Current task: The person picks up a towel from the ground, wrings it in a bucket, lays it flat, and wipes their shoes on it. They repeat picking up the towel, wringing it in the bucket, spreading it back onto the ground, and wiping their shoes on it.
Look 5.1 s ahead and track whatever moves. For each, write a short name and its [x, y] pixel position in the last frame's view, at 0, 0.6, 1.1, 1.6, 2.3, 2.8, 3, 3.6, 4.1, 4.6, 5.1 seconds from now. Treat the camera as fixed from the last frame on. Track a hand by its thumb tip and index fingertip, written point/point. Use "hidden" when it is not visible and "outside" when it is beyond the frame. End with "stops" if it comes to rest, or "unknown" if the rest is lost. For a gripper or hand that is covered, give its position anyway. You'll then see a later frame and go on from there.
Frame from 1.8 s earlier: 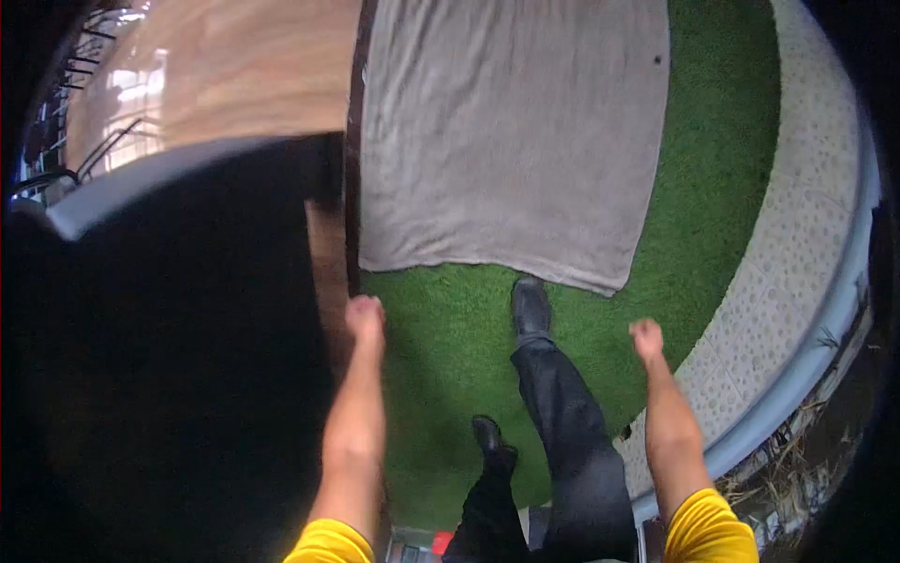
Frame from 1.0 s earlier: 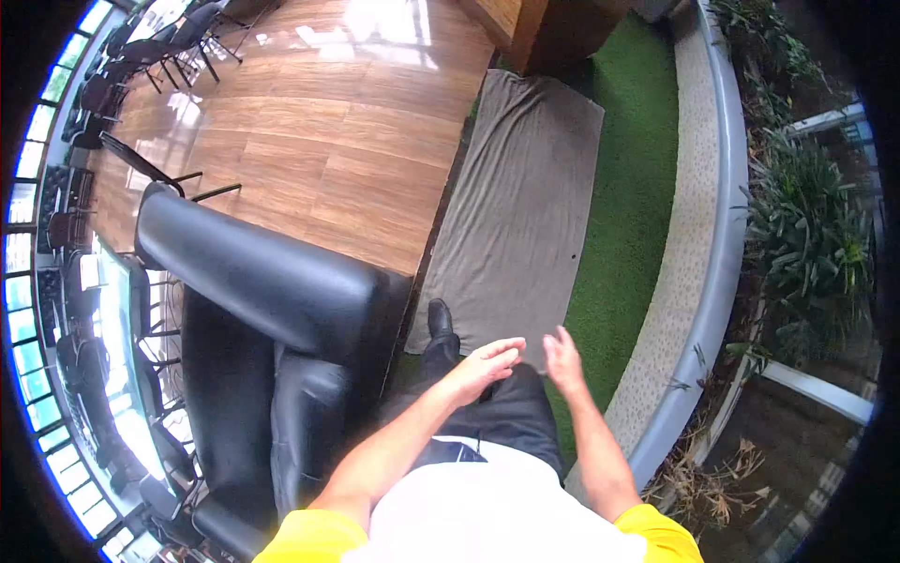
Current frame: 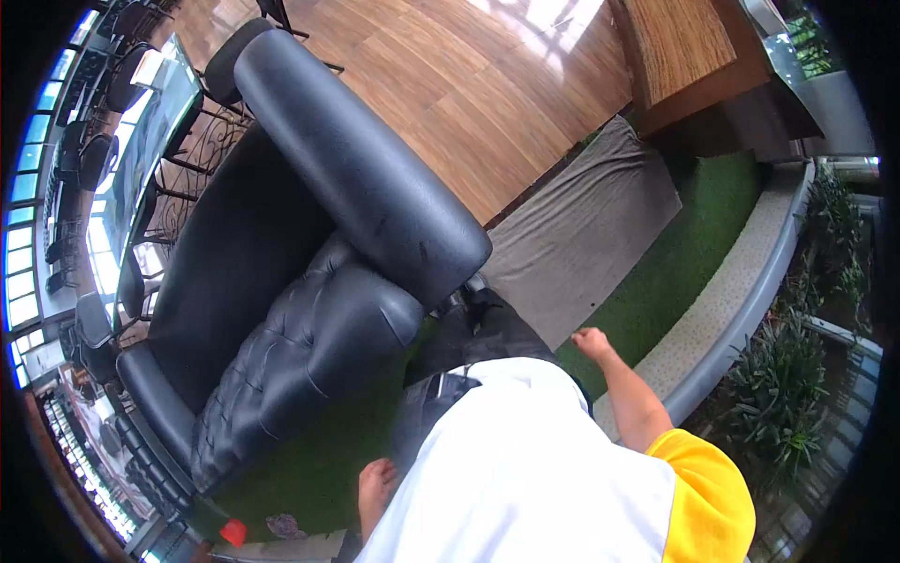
left hand: [388, 465]/[387, 461] [400, 440]/[402, 435] [414, 450]/[416, 446] [403, 447]/[409, 445] [437, 409]/[437, 408] [472, 384]/[475, 382] [489, 370]/[494, 366] [550, 347]/[546, 348] [563, 324]/[568, 323] [596, 282]/[597, 285] [630, 225]/[631, 228]
right hand: [574, 337]/[577, 337] [601, 327]/[603, 331] [605, 297]/[607, 301] [586, 305]/[590, 306] [625, 277]/[627, 281] [649, 244]/[651, 250] [657, 239]/[658, 245] [692, 211]/[691, 219] [704, 180]/[704, 189] [717, 174]/[716, 182] [731, 159]/[730, 169]

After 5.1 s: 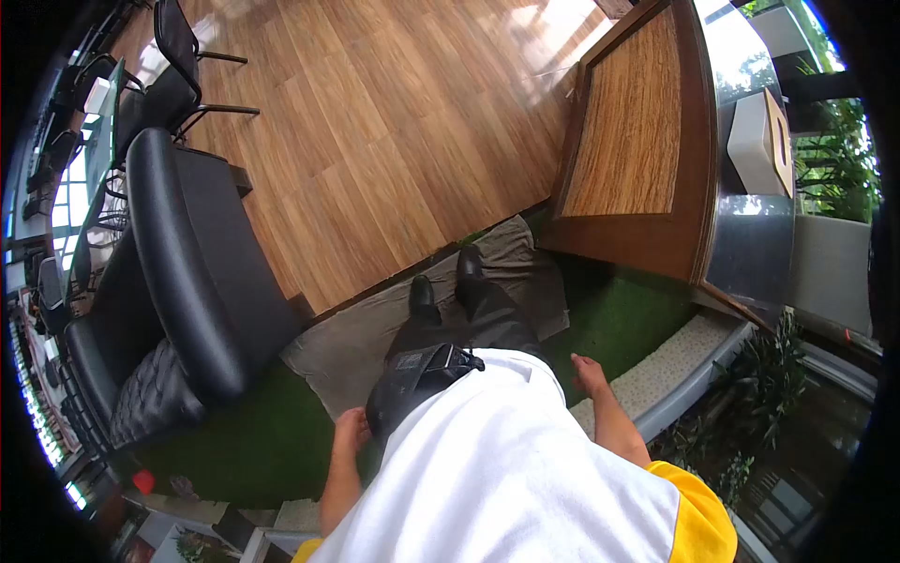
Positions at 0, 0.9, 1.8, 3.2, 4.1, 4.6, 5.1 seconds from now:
left hand: [360, 412]/[365, 412] [406, 357]/[408, 357] [459, 293]/[456, 297] [554, 314]/[549, 318] [625, 299]/[618, 297] [633, 331]/[632, 327] [612, 380]/[609, 375]
right hand: [574, 356]/[574, 359] [618, 341]/[615, 346] [631, 362]/[623, 369] [625, 434]/[612, 435] [498, 459]/[481, 451] [449, 461]/[438, 450] [395, 435]/[388, 429]

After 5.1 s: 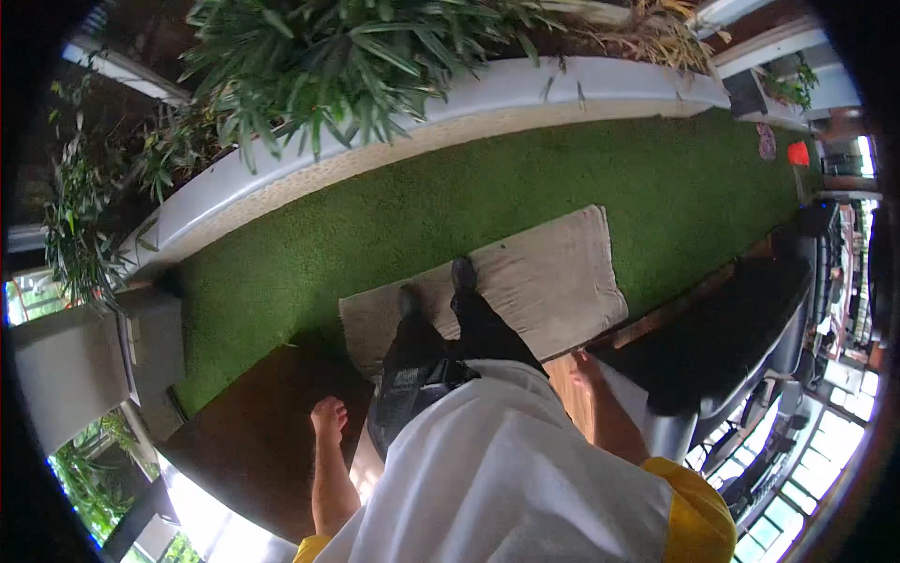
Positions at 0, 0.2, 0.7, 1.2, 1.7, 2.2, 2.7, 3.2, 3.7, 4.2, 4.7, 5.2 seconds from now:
left hand: [333, 398]/[335, 397] [362, 387]/[364, 387] [408, 368]/[410, 369] [465, 338]/[467, 342] [533, 323]/[532, 327] [585, 300]/[582, 305] [609, 304]/[604, 306] [625, 323]/[618, 325] [598, 371]/[591, 374] [556, 392]/[550, 391] [532, 421]/[528, 421] [494, 430]/[492, 428]
right hand: [570, 358]/[572, 351] [579, 355]/[581, 352] [630, 318]/[627, 320] [661, 301]/[656, 306] [690, 283]/[684, 287] [716, 264]/[710, 268] [722, 268]/[716, 269] [719, 274]/[714, 272] [711, 278]/[706, 281] [695, 289]/[690, 292] [675, 294]/[670, 297] [652, 308]/[647, 308]

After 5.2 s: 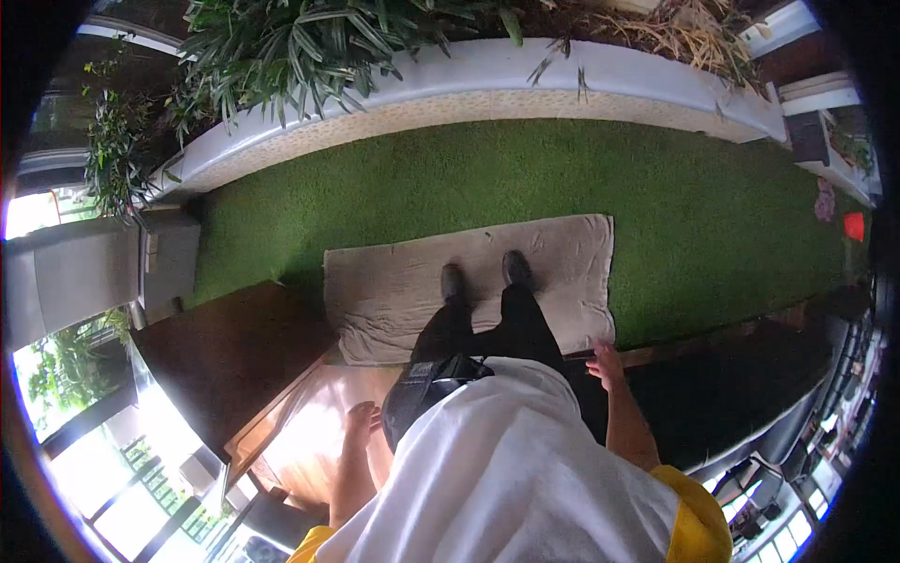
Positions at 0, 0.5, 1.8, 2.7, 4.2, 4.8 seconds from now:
left hand: [371, 404]/[374, 403] [338, 407]/[342, 406] [242, 365]/[248, 364] [207, 355]/[213, 351] [283, 387]/[288, 382] [342, 402]/[345, 398]
right hand: [598, 342]/[597, 341] [550, 342]/[553, 343] [441, 347]/[453, 343] [402, 413]/[414, 410] [480, 447]/[488, 442] [546, 426]/[555, 414]

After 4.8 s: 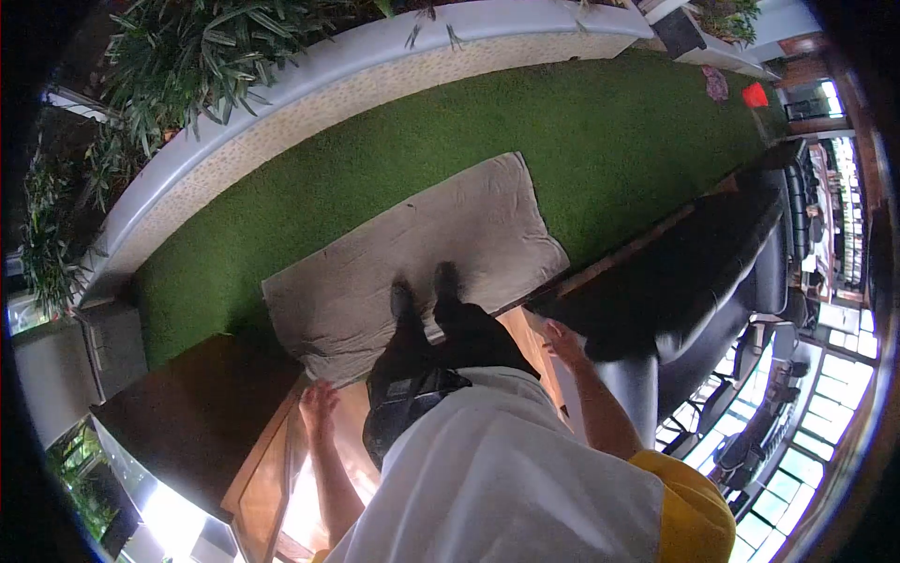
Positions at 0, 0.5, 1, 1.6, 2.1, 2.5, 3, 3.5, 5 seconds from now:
left hand: [322, 385]/[324, 382] [385, 374]/[384, 371] [450, 375]/[446, 373] [524, 331]/[517, 332] [550, 321]/[548, 321] [566, 310]/[562, 307] [601, 288]/[598, 289] [612, 253]/[608, 252] [496, 264]/[495, 260]
right hand: [545, 331]/[547, 319] [590, 281]/[587, 282] [629, 250]/[624, 247] [665, 220]/[657, 226] [658, 194]/[656, 203] [636, 141]/[636, 148] [581, 96]/[582, 100] [487, 86]/[488, 86] [270, 193]/[276, 182]

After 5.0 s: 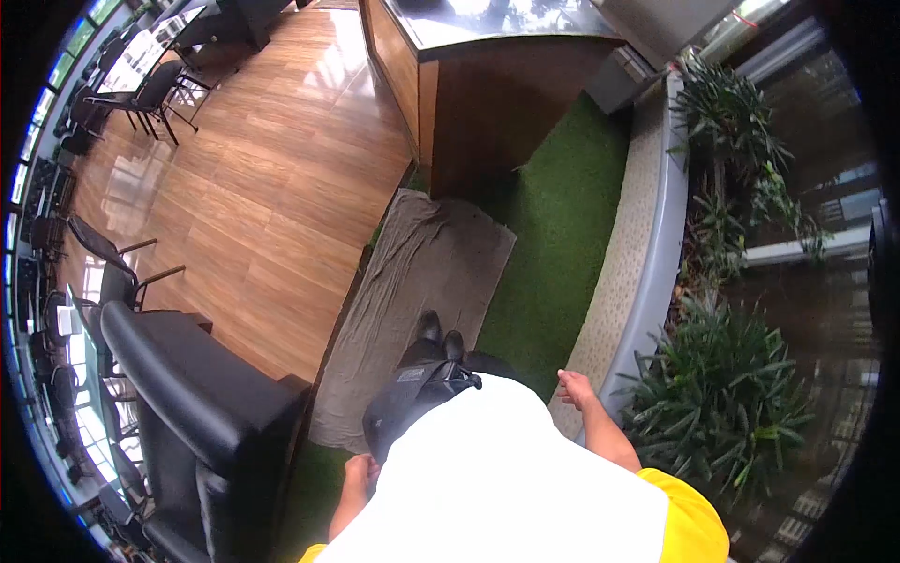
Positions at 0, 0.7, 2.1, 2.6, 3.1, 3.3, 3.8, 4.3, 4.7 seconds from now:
left hand: [370, 454]/[373, 455] [401, 397]/[406, 397] [408, 370]/[411, 370] [343, 412]/[348, 410] [337, 473]/[339, 471] [350, 484]/[353, 481] [323, 525]/[328, 526] [339, 549]/[344, 546] [334, 562]/[336, 558]
right hand: [560, 372]/[561, 375] [570, 260]/[572, 268] [466, 175]/[477, 181] [423, 222]/[437, 226] [384, 285]/[397, 286] [362, 297]/[378, 298] [348, 364]/[366, 362] [326, 425]/[341, 417] [319, 453]/[334, 445]

